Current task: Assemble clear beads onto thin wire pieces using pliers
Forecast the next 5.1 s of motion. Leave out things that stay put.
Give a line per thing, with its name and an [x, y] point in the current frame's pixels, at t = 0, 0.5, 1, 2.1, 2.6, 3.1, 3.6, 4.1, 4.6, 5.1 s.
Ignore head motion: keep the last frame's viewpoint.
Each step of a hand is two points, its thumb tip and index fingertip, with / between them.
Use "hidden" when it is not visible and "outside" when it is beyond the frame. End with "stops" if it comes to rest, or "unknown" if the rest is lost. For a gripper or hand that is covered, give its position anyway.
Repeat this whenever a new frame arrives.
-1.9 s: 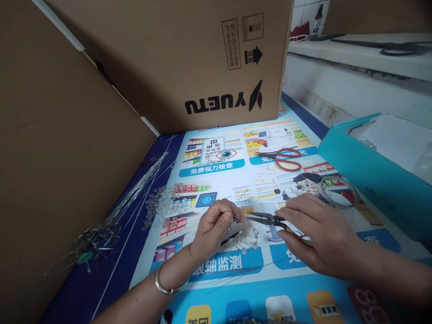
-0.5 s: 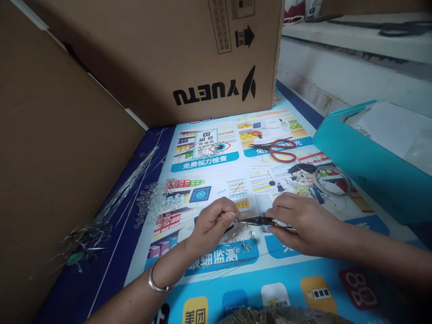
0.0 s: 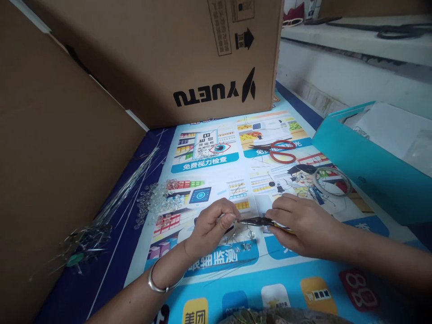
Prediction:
yellow-handled needle-nose pliers: [267, 221] [265, 220] [264, 220] [266, 211] [266, 213] [266, 206] [262, 206] hidden hidden hidden
wire ring with clear beads: [241, 236] [241, 234] [240, 233] [234, 226] [233, 225] [225, 216] [216, 208] [215, 205] [219, 205] [222, 204]
left hand: [232, 216]/[236, 221] [232, 215]/[236, 219] [231, 213]/[233, 217] [223, 204]/[223, 210] [224, 201]/[225, 207] [223, 193]/[223, 199] [212, 185]/[212, 192] [212, 186]/[214, 193] [212, 185]/[212, 192] [216, 189]/[216, 196]
right hand: [273, 229]/[267, 219] [272, 229]/[266, 218] [272, 226]/[265, 217] [270, 218]/[261, 210] [270, 220]/[260, 210] [270, 212]/[264, 201] [268, 212]/[262, 199] [228, 210]/[233, 187] [240, 191]/[237, 192] [229, 204]/[231, 191]

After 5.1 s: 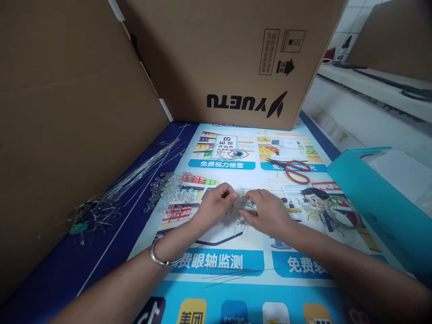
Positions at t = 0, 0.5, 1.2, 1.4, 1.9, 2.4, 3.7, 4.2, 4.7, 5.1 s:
wire ring with clear beads: [238, 209] [235, 205] [234, 204] [235, 205] [236, 204] [235, 205] [234, 210] [235, 214] [233, 217] [232, 219]
left hand: [236, 193]/[233, 199] [232, 192]/[230, 193] [223, 199]/[233, 197] [226, 207]/[237, 197] [230, 208]/[234, 189] [228, 211]/[231, 189] [220, 205]/[223, 204] [219, 206]/[222, 207] [215, 209]/[218, 210] [214, 210]/[216, 211]
right hand: [245, 210]/[247, 198] [261, 204]/[256, 198] [250, 199]/[240, 193] [243, 204]/[234, 190] [243, 205]/[236, 190] [244, 206]/[236, 194] [238, 191]/[239, 197] [242, 192]/[241, 196] [240, 197]/[237, 201] [245, 213]/[235, 209]

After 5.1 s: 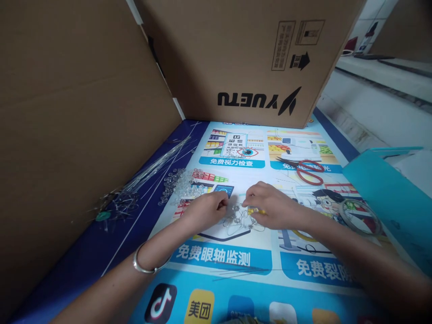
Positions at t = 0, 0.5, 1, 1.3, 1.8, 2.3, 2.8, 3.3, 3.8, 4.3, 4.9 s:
wire ring with clear beads: [240, 217] [237, 218] [237, 217] [239, 217] [243, 223] [249, 227] [248, 229] stops
left hand: [223, 207]/[225, 208] [223, 206]/[227, 206] [224, 205]/[228, 205] [224, 206]/[230, 206] [228, 207]/[232, 210] [241, 222]/[245, 222] [240, 222]/[244, 221] [239, 223]/[243, 224] [240, 223]/[242, 223] [246, 228]/[250, 231] [244, 226]/[249, 230]
right hand: [253, 212]/[243, 207] [246, 222]/[250, 218] [244, 216]/[245, 215] [244, 197]/[241, 196] [244, 199]/[244, 202] [243, 201]/[243, 203] [244, 203]/[244, 204] [244, 203]/[244, 205] [244, 205]/[244, 205] [246, 205]/[244, 205] [250, 204]/[246, 204]

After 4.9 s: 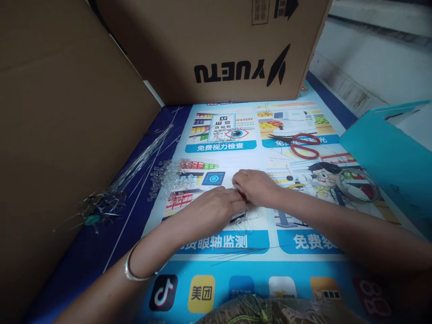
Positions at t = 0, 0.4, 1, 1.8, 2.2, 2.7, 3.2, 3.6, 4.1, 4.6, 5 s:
wire ring with clear beads: [246, 214] [240, 209] [234, 205] [233, 202] [233, 202] [232, 205] stops
left hand: [237, 210]/[243, 213] [227, 226]/[235, 226] [215, 239]/[231, 227] [215, 232]/[223, 229] [212, 232]/[224, 225] [212, 231]/[224, 224] [211, 232]/[222, 225] [211, 232]/[222, 226] [210, 233]/[221, 227] stops
right hand: [243, 188]/[239, 187] [240, 184]/[238, 183] [240, 179]/[239, 180] [239, 179]/[241, 183] [237, 181]/[234, 181] [253, 211]/[246, 211] [255, 232]/[258, 229] [250, 240]/[244, 229] [243, 249]/[235, 231] stops

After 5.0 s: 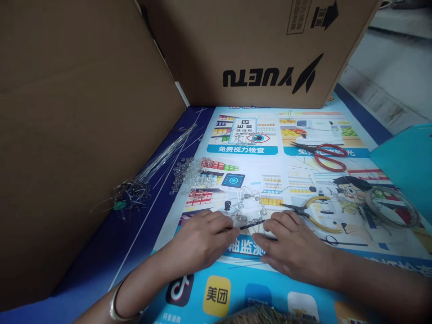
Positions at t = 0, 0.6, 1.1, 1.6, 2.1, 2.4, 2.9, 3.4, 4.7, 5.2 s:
wire ring with clear beads: [249, 210] [249, 210] [249, 210] [250, 210] [252, 211] [252, 212] [255, 218] [250, 210] [265, 218] [266, 217]
left hand: [231, 238]/[241, 232] [229, 241]/[243, 228] [230, 239]/[244, 222] [233, 232]/[242, 215] [241, 230]/[245, 218] [249, 229]/[247, 217] [260, 214]/[264, 207] [248, 191]/[253, 184] [273, 199]/[276, 206] [268, 202]/[267, 209]
right hand: [263, 259]/[255, 239] [264, 259]/[256, 238] [265, 259]/[257, 239] [265, 259]/[258, 239] [266, 260]/[259, 240] [267, 261]/[259, 239] [281, 238]/[271, 226] [295, 192]/[289, 190] [285, 217]/[283, 218] [277, 204]/[276, 208]

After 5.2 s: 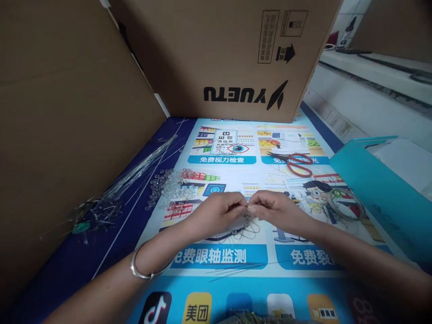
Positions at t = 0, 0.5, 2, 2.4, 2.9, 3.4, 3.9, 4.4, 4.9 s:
yellow-handled needle-nose pliers: [278, 214] [278, 214] [278, 214] [278, 214] [278, 214] [278, 214] [278, 214] [285, 208] [254, 215]
wire ring with clear beads: [244, 223] [237, 219] [231, 224] [230, 224] [231, 223] [233, 219] [230, 221] stops
left hand: [245, 208]/[244, 215] [227, 208]/[229, 201] [227, 215]/[230, 211] [227, 215]/[231, 211] [234, 209]/[233, 206] [235, 202]/[232, 206] [230, 203]/[232, 205] [229, 201]/[231, 206] [228, 202]/[230, 207]
right hand: [252, 209]/[252, 213] [250, 200]/[248, 207] [242, 213]/[236, 212] [240, 219]/[236, 218] [236, 205]/[235, 207] [237, 200]/[235, 200] [284, 227]/[276, 201] [289, 216]/[284, 208] [261, 224]/[256, 214]

